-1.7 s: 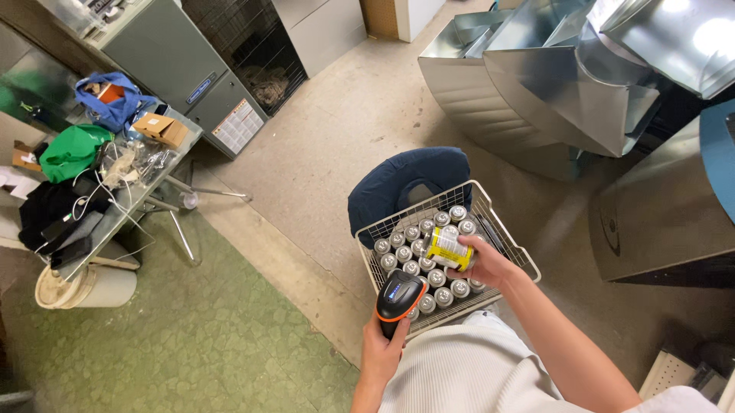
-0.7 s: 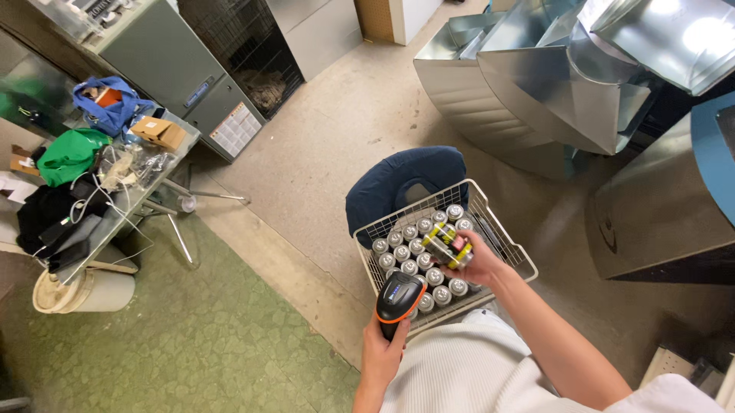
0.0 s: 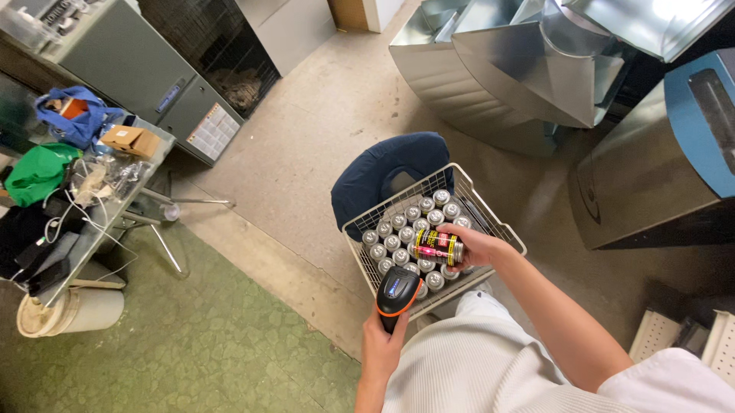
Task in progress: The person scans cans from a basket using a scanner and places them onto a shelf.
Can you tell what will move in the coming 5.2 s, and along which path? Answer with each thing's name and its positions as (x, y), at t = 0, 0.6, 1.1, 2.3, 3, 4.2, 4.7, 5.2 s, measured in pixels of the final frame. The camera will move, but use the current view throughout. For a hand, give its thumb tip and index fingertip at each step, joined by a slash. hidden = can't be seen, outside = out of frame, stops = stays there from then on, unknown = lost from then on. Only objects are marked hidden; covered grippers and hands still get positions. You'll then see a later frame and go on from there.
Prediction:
black and orange barcode scanner: (397, 294) (430, 293) (606, 319) outside (722, 349) (368, 326) (391, 335) (410, 342)
yellow-labeled can: (438, 247) (495, 257) outside outside outside hidden hidden hidden
left hand: (405, 311)/(398, 297) (441, 315)/(431, 298) (601, 341)/(594, 332) outside (705, 361)/(703, 345) (377, 348)/(366, 346) unknown
right hand: (436, 228)/(435, 244) (499, 264)/(496, 253) outside outside outside (484, 257)/(481, 244) (463, 239)/(461, 231) (456, 220)/(464, 208)

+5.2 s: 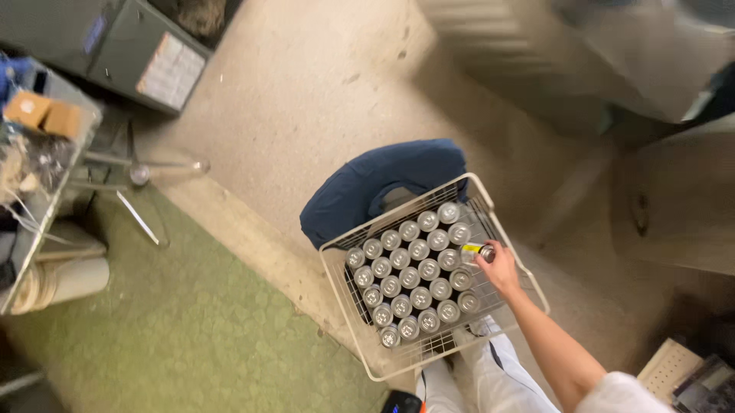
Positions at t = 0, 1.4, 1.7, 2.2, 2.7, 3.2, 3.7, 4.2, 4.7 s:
black and orange barcode scanner: (402, 403) outside outside outside outside outside outside outside outside
gray can with red and white label: (477, 254) (385, 410) outside (461, 406) (512, 390) (511, 388) (494, 359) (482, 394) (431, 381)
left hand: (384, 407)/(384, 395) outside outside outside outside outside outside outside outside
right hand: (473, 261)/(485, 243) outside/(403, 385) (435, 408)/(420, 406) (487, 394)/(473, 399) (537, 381)/(499, 395) (531, 381)/(498, 370) (518, 367)/(492, 349) (500, 387)/(467, 402) (448, 373)/(429, 374)

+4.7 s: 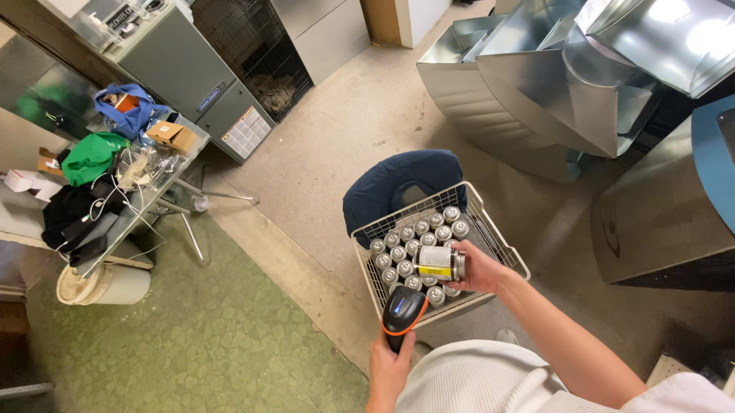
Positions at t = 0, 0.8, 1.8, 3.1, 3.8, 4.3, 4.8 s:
black and orange barcode scanner: (403, 312) (369, 315) (358, 311) hidden (691, 376) (715, 372) outside
gray can with red and white label: (440, 263) (416, 259) (411, 276) outside hidden hidden hidden
left hand: (412, 332)/(405, 322) (374, 333)/(369, 315) (363, 332)/(360, 321) unknown
right hand: (450, 246)/(438, 259) (426, 242)/(409, 254) (418, 261)/(414, 269) outside unknown

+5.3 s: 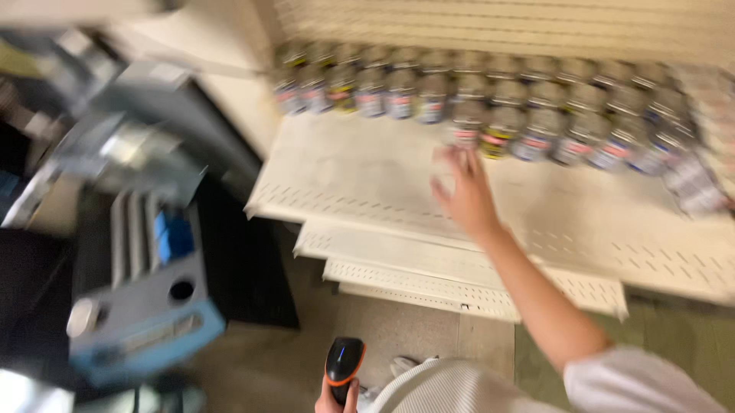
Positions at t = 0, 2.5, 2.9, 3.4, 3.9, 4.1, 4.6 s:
black and orange barcode scanner: (343, 361) hidden outside outside outside outside outside
right hand: (432, 185)/(436, 161) outside outside outside outside outside outside

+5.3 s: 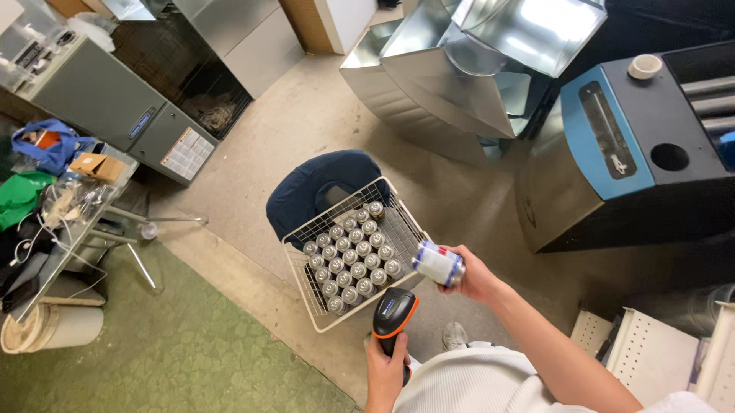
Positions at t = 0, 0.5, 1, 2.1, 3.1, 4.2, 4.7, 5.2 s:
black and orange barcode scanner: (393, 314) (405, 307) (407, 299) (381, 286) hidden (579, 312) (589, 316) (596, 324)
blue-labeled can: (438, 264) (446, 255) (452, 241) (420, 249) (556, 354) outside outside outside
left hand: (403, 334)/(403, 339) (416, 328)/(413, 334) (416, 319)/(412, 320) (387, 304)/(385, 293) unknown
right hand: (448, 248)/(435, 259) (456, 241)/(433, 264) (461, 228)/(441, 244) (425, 233)/(411, 260) (535, 351)/(576, 351) outside outside outside

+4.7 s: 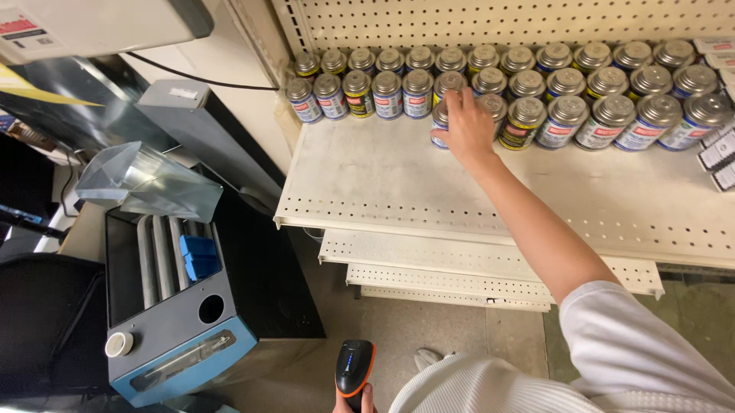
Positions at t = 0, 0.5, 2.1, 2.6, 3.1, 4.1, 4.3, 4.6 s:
black and orange barcode scanner: (354, 368) (359, 362) hidden hidden hidden outside outside outside
right hand: (431, 136)/(450, 102) (397, 270)/(392, 264) outside outside outside outside outside outside

